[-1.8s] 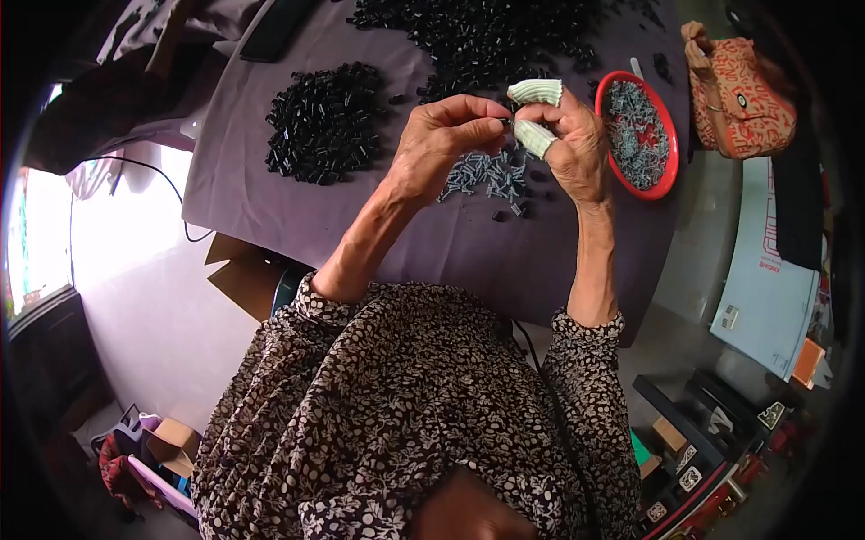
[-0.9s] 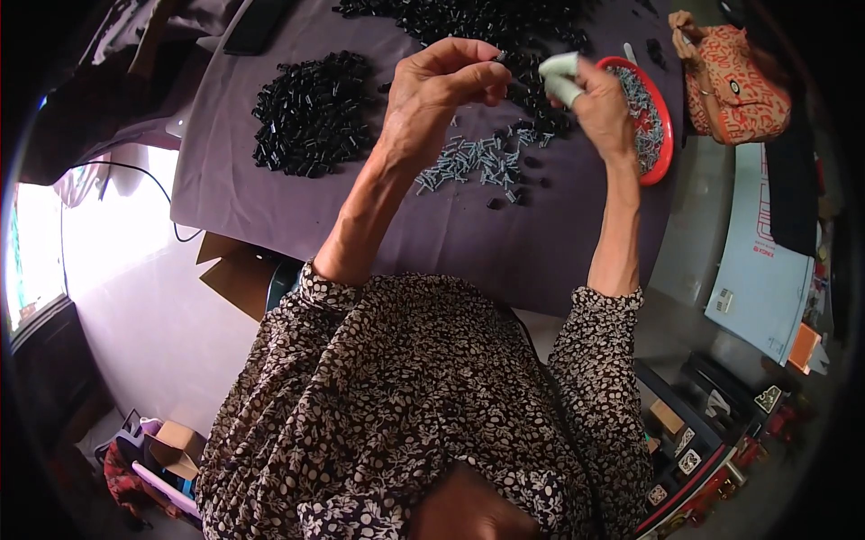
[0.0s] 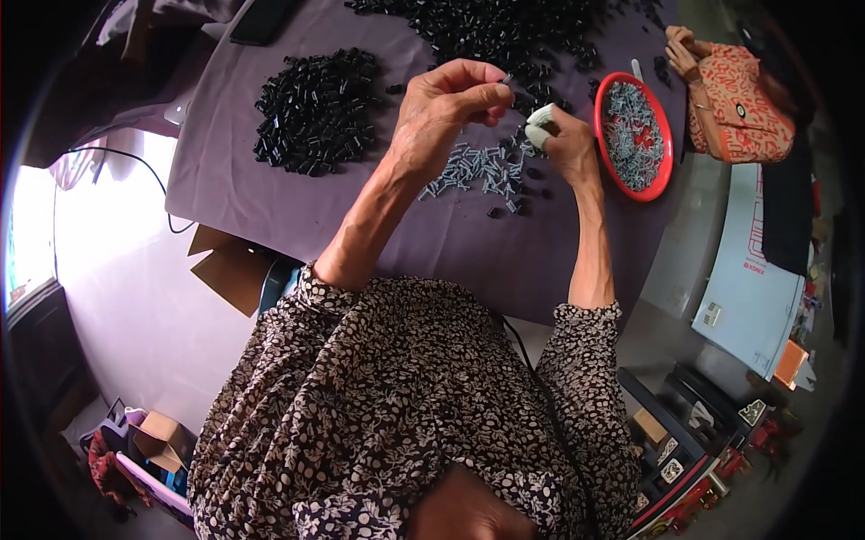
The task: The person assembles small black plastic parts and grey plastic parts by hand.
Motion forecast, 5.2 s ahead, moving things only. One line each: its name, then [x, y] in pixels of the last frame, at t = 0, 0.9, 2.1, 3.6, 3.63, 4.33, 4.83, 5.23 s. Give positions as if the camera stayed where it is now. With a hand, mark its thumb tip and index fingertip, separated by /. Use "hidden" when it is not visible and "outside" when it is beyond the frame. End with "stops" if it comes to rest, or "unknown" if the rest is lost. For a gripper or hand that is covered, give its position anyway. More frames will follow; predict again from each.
small black plastic piece with grey pin: [507, 78] [525, 93] hidden hidden hidden hidden hidden hidden
black plastic cap: hidden [541, 92] [517, 87] [529, 130] [528, 132] hidden hidden [531, 150]
left hand: [502, 86]/[504, 82] [519, 101]/[520, 94] [503, 86]/[508, 89] [519, 116]/[525, 131] [518, 116]/[525, 131] [534, 161]/[532, 164] [532, 156]/[532, 164] [521, 136]/[527, 154]
right hand: [532, 129]/[532, 124] [560, 100]/[553, 78] [523, 103]/[534, 70] [529, 139]/[546, 133] [528, 140]/[546, 134] [529, 164]/[548, 168] [534, 167]/[548, 168] [520, 168]/[550, 162]

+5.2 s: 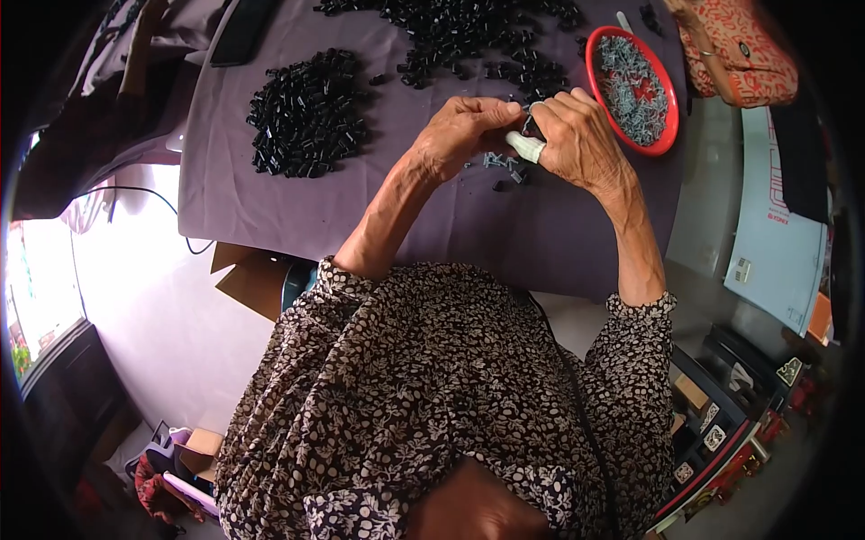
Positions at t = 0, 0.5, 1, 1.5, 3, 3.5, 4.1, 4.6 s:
small black plastic piece: hidden hidden hidden hidden [412, 64] [425, 76] [445, 88] [469, 97]
left hand: [513, 105]/[522, 123] [517, 114]/[528, 120] [531, 132]/[532, 139] [426, 82]/[427, 75] [402, 66]/[409, 59] [420, 81]/[425, 76] [441, 92]/[447, 82] [464, 103]/[470, 91]
right hand: [518, 137]/[548, 127] [520, 133]/[545, 125] [539, 138]/[551, 136] [530, 111]/[542, 108] [463, 109]/[464, 101] [474, 103]/[473, 97] [476, 105]/[475, 97] [485, 101]/[478, 82]

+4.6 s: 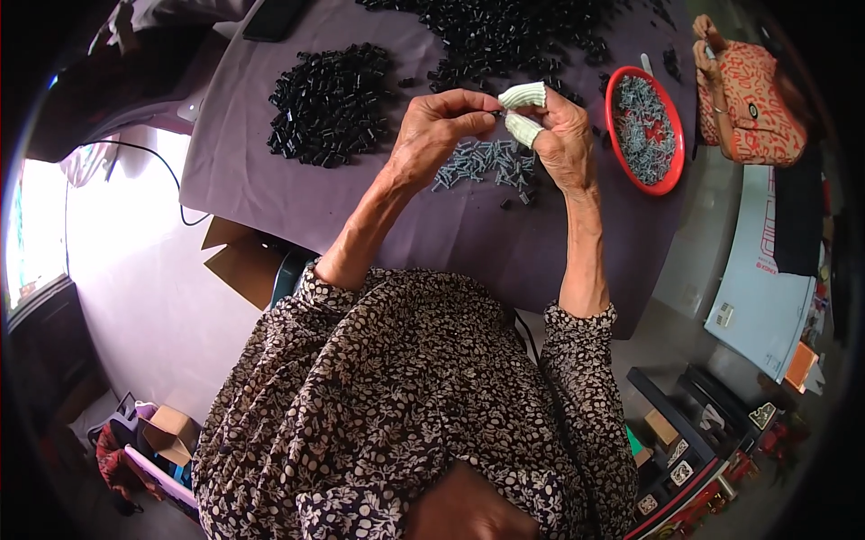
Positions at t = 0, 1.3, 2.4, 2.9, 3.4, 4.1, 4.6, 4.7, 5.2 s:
small black plastic piece: [496, 113] [487, 106] [555, 98] [544, 103] [541, 98] [549, 101] [540, 97] hidden hidden
black plastic cap: hidden [529, 97] [560, 100] [549, 105] [549, 102] [560, 95] [549, 94] [549, 93] [539, 96]
left hand: [490, 119]/[497, 108] [480, 110]/[484, 110] [550, 101]/[553, 98] [539, 107]/[543, 102] [535, 103]/[539, 97] [540, 106]/[542, 98] [539, 103]/[539, 92] [540, 104]/[539, 93] [530, 97]/[531, 100]
right hand: [510, 120]/[507, 101] [526, 101]/[525, 90] [570, 107]/[566, 90] [559, 108]/[552, 94] [560, 109]/[555, 94] [570, 106]/[571, 83] [558, 105]/[561, 83] [557, 103]/[559, 83] [544, 108]/[549, 85]

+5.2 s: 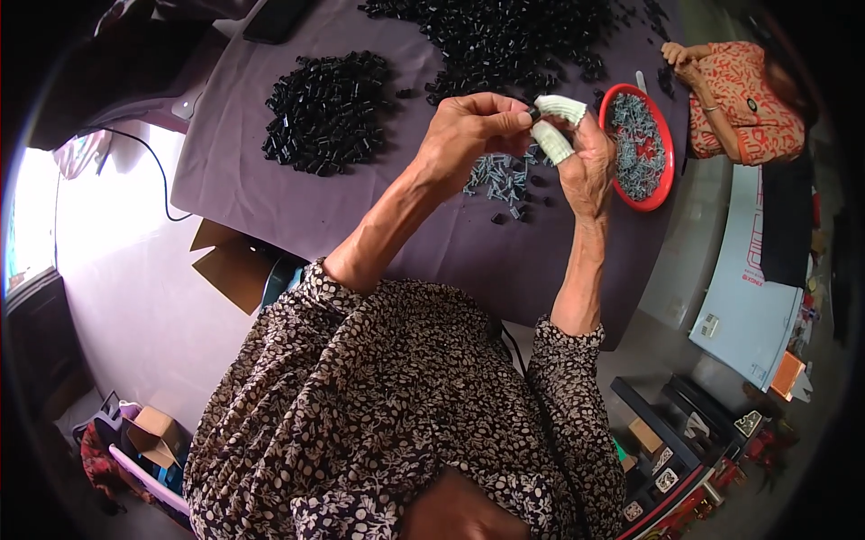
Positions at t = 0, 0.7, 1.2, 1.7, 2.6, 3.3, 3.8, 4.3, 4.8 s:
left hand: [525, 114]/[526, 117] [521, 113]/[526, 124] [525, 131]/[528, 140] [535, 172]/[532, 181] [414, 102]/[413, 92] [388, 102]/[384, 89] [523, 181]/[520, 190] [495, 160]/[488, 155] [479, 113]/[480, 108]
right hand: [538, 125]/[544, 102] [532, 138]/[537, 115] [532, 149]/[542, 142] [531, 178]/[546, 180] [555, 159]/[553, 148] [545, 139]/[545, 137] [528, 187]/[526, 178] [540, 194]/[538, 187] [538, 188]/[536, 183]

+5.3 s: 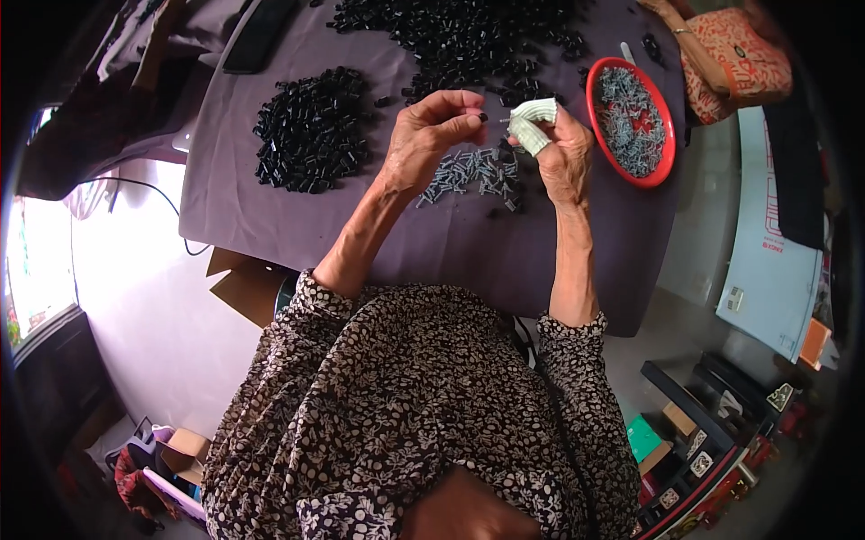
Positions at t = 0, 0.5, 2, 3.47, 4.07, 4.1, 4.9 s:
grey plastic pin: [504, 120] [498, 120] [500, 126] [514, 148] [518, 145] [517, 145] hidden
small black plastic piece: [482, 117] [486, 121] [492, 126] [510, 148] [514, 146] [513, 145] [439, 96]
left hand: [475, 118]/[480, 103] [479, 122]/[487, 110] [482, 126]/[489, 121] [507, 153]/[511, 151] [511, 151]/[514, 144] [510, 151]/[514, 144] [437, 103]/[441, 101]
right hand: [517, 125]/[513, 116] [513, 124]/[510, 111] [515, 131]/[511, 117] [529, 150]/[526, 136] [532, 147]/[529, 137] [531, 148]/[528, 136] [473, 93]/[472, 84]

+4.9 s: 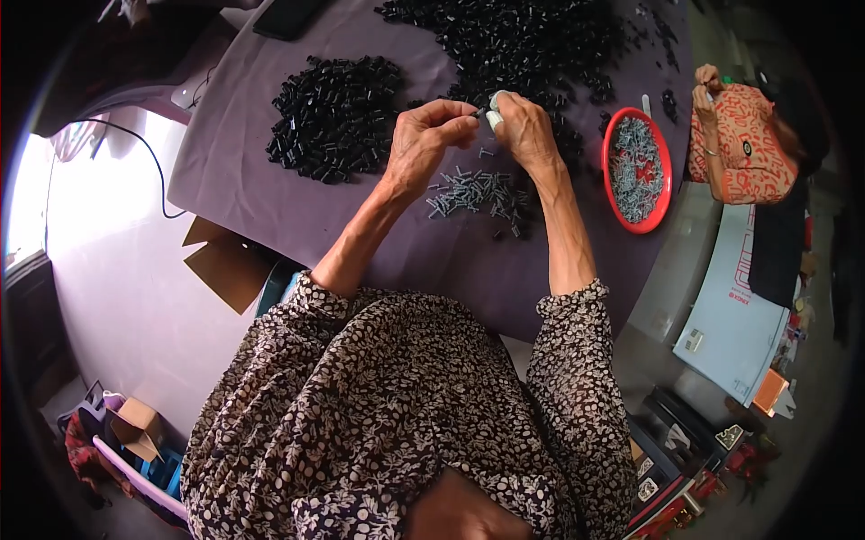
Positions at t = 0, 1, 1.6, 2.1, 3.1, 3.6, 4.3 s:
small black plastic piece: [477, 113] [578, 128] [578, 118] [570, 119] hidden hidden hidden
black plastic cap: hidden [581, 136] [592, 133] [580, 119] [566, 113] [558, 108] [550, 122]
left hand: [474, 120]/[476, 119] [573, 129]/[576, 125] [571, 122]/[576, 118] [567, 126]/[571, 121] [559, 121]/[560, 112] [539, 104]/[546, 112] [537, 107]/[545, 125]
right hand: [501, 114]/[501, 105] [588, 152]/[593, 131] [594, 147]/[602, 125] [586, 129]/[591, 111] [589, 123]/[580, 96] [563, 125]/[573, 91] [558, 142]/[565, 119]

